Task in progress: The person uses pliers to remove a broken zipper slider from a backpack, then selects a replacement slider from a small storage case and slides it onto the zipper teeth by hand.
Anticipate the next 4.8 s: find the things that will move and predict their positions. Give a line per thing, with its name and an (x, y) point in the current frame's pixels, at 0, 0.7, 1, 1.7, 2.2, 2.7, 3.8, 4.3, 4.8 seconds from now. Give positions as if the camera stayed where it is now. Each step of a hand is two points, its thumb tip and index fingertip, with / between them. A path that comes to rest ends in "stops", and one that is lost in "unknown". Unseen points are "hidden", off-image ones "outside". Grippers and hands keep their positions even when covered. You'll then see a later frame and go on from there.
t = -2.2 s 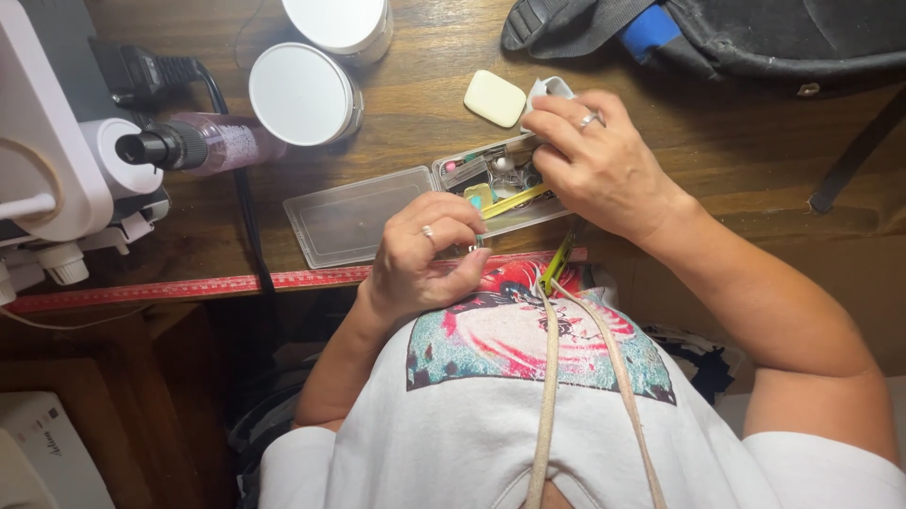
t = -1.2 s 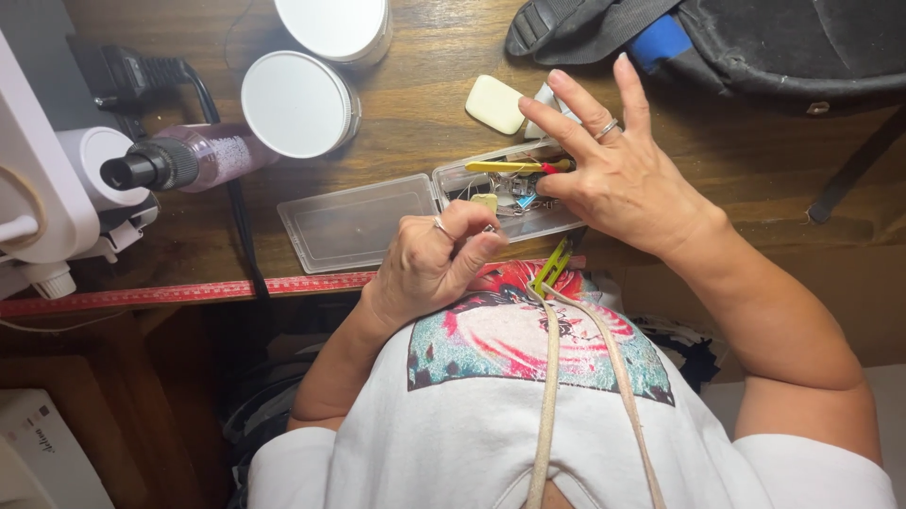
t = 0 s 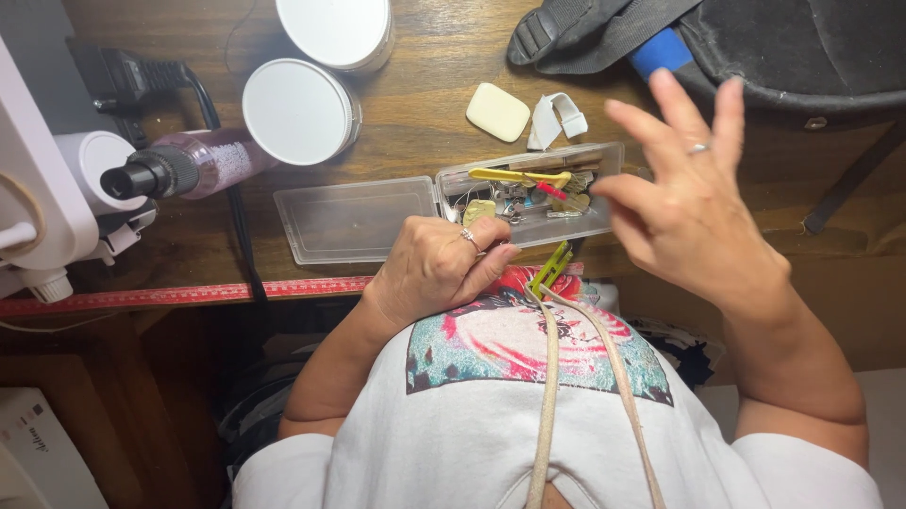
flat metal tweezers: (593, 187) (671, 199) stops
left hand: (512, 247)/(502, 238) (538, 211)/(543, 193) (553, 194)/(572, 179) (560, 203)/(564, 196) (526, 199)/(535, 197) (535, 207)/(520, 216) (589, 271)/(601, 244) (592, 281)/(588, 249) (591, 266)/(592, 259)
right hand: (607, 197)/(598, 192) (563, 296)/(541, 225) (593, 264)/(589, 221) (579, 260)/(583, 194) (581, 260)/(582, 182) (594, 286)/(587, 230) (581, 272)/(572, 260) (628, 244)/(604, 254) (639, 235)/(622, 228)

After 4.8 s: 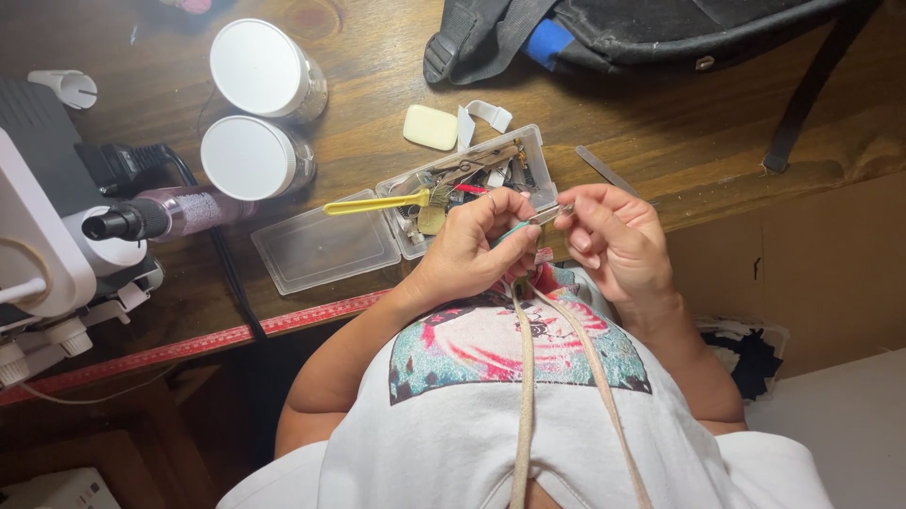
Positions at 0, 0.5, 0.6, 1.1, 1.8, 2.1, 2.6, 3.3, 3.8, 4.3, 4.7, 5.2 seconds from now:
metal zipper slider with teal pull tab: (542, 216) (602, 213) (638, 199) (717, 180) (711, 160) (720, 157) (725, 167) (726, 157) (707, 131) (692, 113) (665, 126) (673, 127)
silver metal scissors: hidden outside outside outside outside outside outside outside outside outside (778, 188) (793, 214)
left hand: (536, 235)/(537, 230) (592, 228)/(605, 212) (623, 239)/(632, 207) (712, 189)/(714, 162) (700, 159)/(704, 150) (705, 161)/(714, 150) (702, 170)/(712, 155) (698, 167)/(706, 152) (680, 156)/(687, 143) (676, 146)/(693, 136) (664, 143)/(681, 136) (679, 156)/(692, 143)
right hand: (580, 200)/(564, 198) (600, 205)/(579, 199) (626, 190)/(609, 181) (700, 192)/(701, 129) (730, 166)/(720, 190) (737, 160)/(716, 178) (732, 167)/(716, 173) (745, 146)/(739, 159) outside outside (766, 167)/(725, 198) (735, 171)/(728, 209)

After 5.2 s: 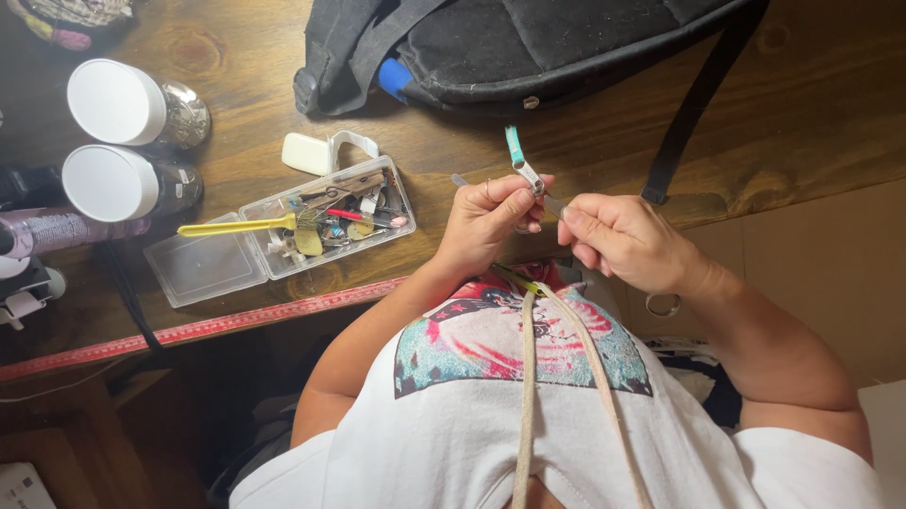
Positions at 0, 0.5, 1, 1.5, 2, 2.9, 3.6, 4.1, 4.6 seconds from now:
metal zipper slider with teal pull tab: (524, 165) (538, 164) (544, 169) (529, 192) (532, 197) (543, 204) (533, 202) (533, 213) (537, 211)
silver metal scissors: (616, 254) (616, 267) (624, 278) hidden hidden (541, 253) (542, 240) (581, 264) (596, 264)
left hand: (530, 193)/(544, 181) (536, 205)/(544, 189) (541, 209)/(548, 197) (520, 186)/(522, 214) (511, 250)/(518, 227) (508, 234)/(529, 225) (503, 211)/(523, 211) (520, 229)/(534, 205) (528, 228)/(537, 204)
right hand: (569, 211)/(568, 246) (561, 214)/(562, 247) (546, 196)/(574, 256) (519, 218)/(555, 258) (529, 210)/(550, 266) (547, 207)/(565, 278) (543, 236)/(544, 265) (543, 237)/(554, 258) (542, 226)/(560, 251)

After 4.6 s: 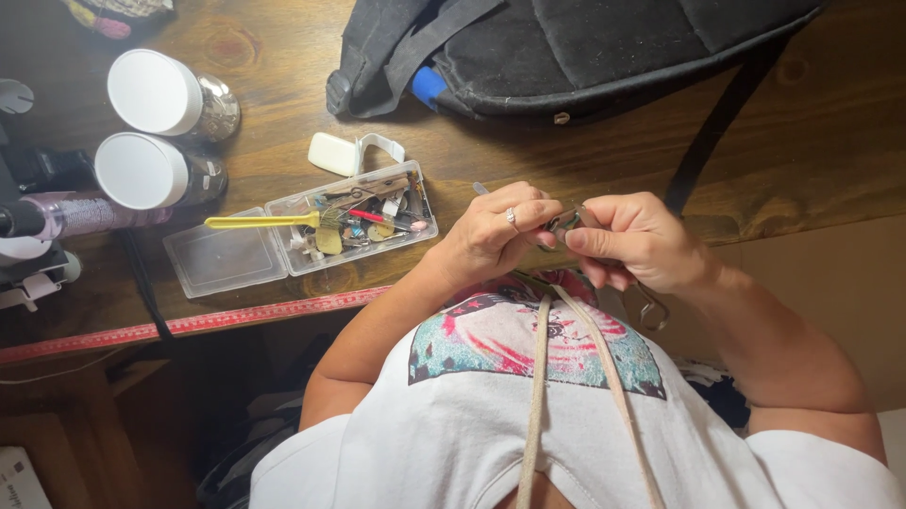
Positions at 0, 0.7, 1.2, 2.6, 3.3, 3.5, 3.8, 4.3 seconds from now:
metal zipper slider with teal pull tab: (565, 222) (565, 218) (562, 234) (552, 189) (549, 187) (545, 188) (543, 202) (549, 192)
silver metal scissors: (623, 277) (602, 279) (585, 272) (623, 269) (678, 209) (676, 199) stops
left hand: (556, 238)/(565, 215) (553, 250)/(562, 226) (560, 255)/(558, 238) (530, 192)/(545, 219) (524, 190)/(544, 216) (529, 192)/(544, 220) (529, 191)/(535, 225) (533, 193)/(551, 210)
right hand: (567, 236)/(582, 263) (561, 239)/(574, 256) (568, 241)/(567, 254) (589, 199)/(591, 220) (592, 189)/(607, 166) (563, 225)/(575, 162) (555, 202)/(549, 196) (562, 203)/(555, 191)

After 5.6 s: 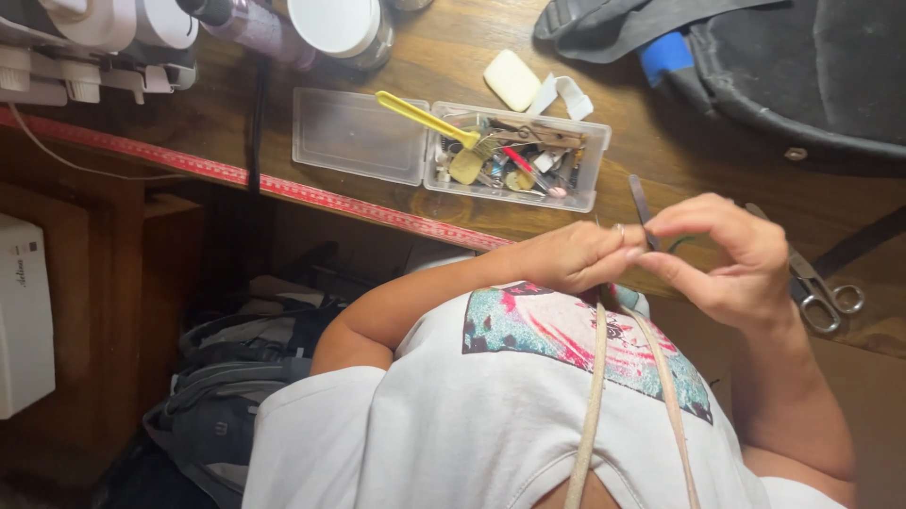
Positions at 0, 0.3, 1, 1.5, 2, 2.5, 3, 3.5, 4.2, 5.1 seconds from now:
small yellow-handled brush: (437, 124) (431, 120) (503, 145) (538, 133) stops
metal zipper slider with teal pull tab: (665, 246) (638, 251) (583, 261) (548, 267) (543, 262) (542, 269) (546, 263) (550, 257) (540, 251) (542, 253)
left hand: (634, 258)/(631, 259) (585, 273)/(596, 272) (532, 276)/(541, 266) (537, 278)/(539, 270) (531, 275)/(529, 269) (529, 276)/(528, 270) (526, 273)/(520, 266) (530, 267)/(519, 263) (527, 240)/(533, 235) (524, 246)/(523, 241)
right hand: (646, 240)/(659, 229) (474, 165)/(465, 124) (532, 149)/(539, 160) (479, 178)/(480, 175) (496, 179)/(480, 163) (491, 167)/(482, 169) (483, 171)/(484, 173) (493, 171)/(496, 167) (543, 173)/(544, 165) (546, 157)/(542, 142)

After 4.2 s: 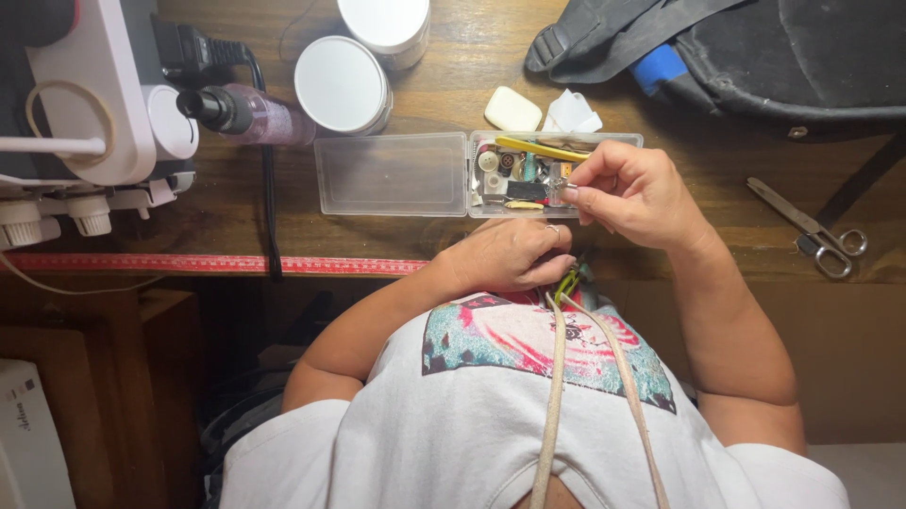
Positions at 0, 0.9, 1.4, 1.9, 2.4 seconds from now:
metal zipper slider with teal pull tab: (582, 269) (585, 271) (590, 256) (630, 241) (558, 181)
left hand: (567, 261)/(568, 254) (567, 268)/(562, 262) (586, 247)/(596, 246) (619, 234)/(627, 223) (546, 183)/(540, 170)
right hand: (570, 196)/(570, 188) (570, 180)/(564, 168) (589, 264)/(593, 227) (625, 254)/(622, 242) (789, 154)/(826, 150)

